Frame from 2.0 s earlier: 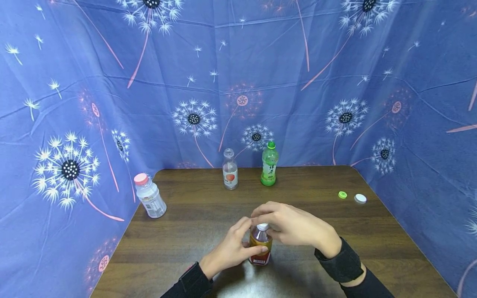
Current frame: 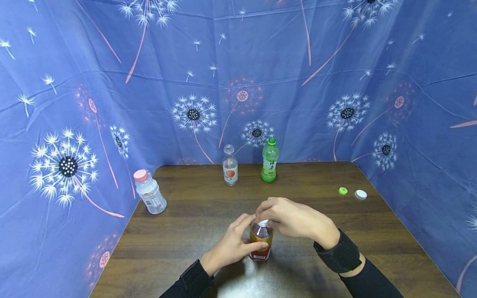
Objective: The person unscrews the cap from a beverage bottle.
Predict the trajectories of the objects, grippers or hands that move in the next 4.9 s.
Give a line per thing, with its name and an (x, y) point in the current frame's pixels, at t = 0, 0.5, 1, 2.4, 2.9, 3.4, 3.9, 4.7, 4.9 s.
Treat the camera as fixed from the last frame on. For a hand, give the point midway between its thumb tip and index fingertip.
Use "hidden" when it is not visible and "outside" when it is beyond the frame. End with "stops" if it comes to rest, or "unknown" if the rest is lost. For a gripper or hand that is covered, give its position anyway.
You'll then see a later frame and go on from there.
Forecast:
tea bottle with yellow and red label: (261, 240) (260, 239) (260, 239) (260, 239) (260, 240) (263, 244) (254, 233) (203, 218) (189, 218)
small white bottle cap: (263, 222) (262, 219) (262, 218) (261, 222) (261, 222) (266, 221) (254, 210) (194, 197) (179, 197)
left hand: (267, 234) (267, 233) (266, 233) (267, 234) (266, 233) (269, 238) (259, 222) (202, 208) (186, 209)
right hand: (263, 227) (261, 227) (258, 224) (263, 226) (262, 226) (260, 225) (275, 218) (313, 212) (322, 215)

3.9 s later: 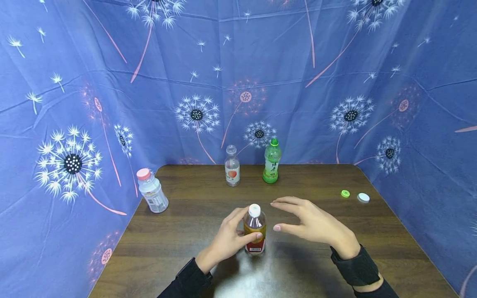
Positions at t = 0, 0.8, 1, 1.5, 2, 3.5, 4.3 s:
tea bottle with yellow and red label: (255, 233) (205, 217) (191, 216) (159, 218) (139, 216) stops
small white bottle cap: (255, 210) (197, 196) (182, 196) (146, 197) (125, 199) (129, 196) (129, 196)
left hand: (260, 222) (204, 207) (188, 208) (153, 208) (130, 208) (136, 203) (210, 176)
right hand: (276, 219) (314, 214) (324, 217) (336, 225) (346, 226) (344, 224) (338, 227)

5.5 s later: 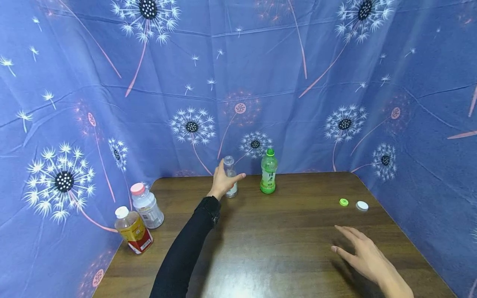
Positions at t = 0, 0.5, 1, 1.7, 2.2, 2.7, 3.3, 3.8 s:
clear bottle with red fruit label: (230, 178) (229, 177) (231, 183) (245, 211) (252, 239) (256, 250) stops
left hand: (233, 167) (231, 170) (234, 176) (251, 204) (258, 232) (263, 246) (265, 250) (266, 251)
right hand: (337, 239) (334, 239) (333, 239) (331, 231) (332, 221) (339, 210) (356, 202) (357, 207)

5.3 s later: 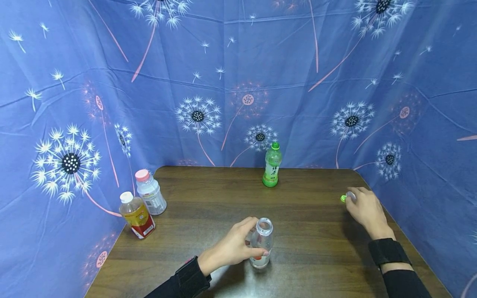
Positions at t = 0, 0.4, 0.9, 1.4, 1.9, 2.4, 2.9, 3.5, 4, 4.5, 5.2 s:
wide white bottle cap: (351, 196) (332, 189) (306, 191) (275, 209) (264, 225) (264, 226) (265, 223) stops
right hand: (353, 194) (332, 188) (305, 191) (273, 211) (263, 228) (261, 229) (258, 225) (266, 232) (263, 232) (260, 234) (265, 236)

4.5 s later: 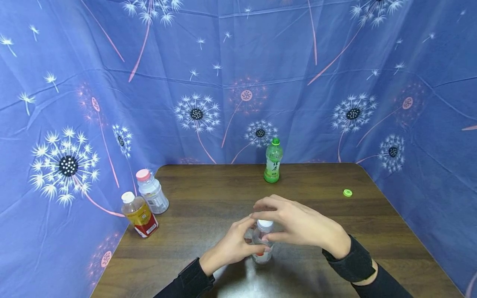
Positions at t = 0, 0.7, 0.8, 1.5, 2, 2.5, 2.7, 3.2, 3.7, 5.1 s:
clear bottle with red fruit label: (262, 243) (263, 243) (263, 243) (263, 242) (265, 242) (264, 242) (264, 243) (265, 243) (254, 224) (213, 176)
wide white bottle cap: (265, 222) (265, 220) (265, 223) (265, 222) (267, 223) (267, 223) (267, 223) (267, 222) (255, 203) (209, 156)
left hand: (270, 238) (271, 239) (270, 238) (271, 239) (271, 240) (271, 238) (271, 238) (272, 237) (260, 219) (214, 170)
right hand: (259, 232) (265, 234) (263, 233) (263, 232) (266, 234) (264, 234) (262, 234) (262, 231) (272, 216) (318, 225)

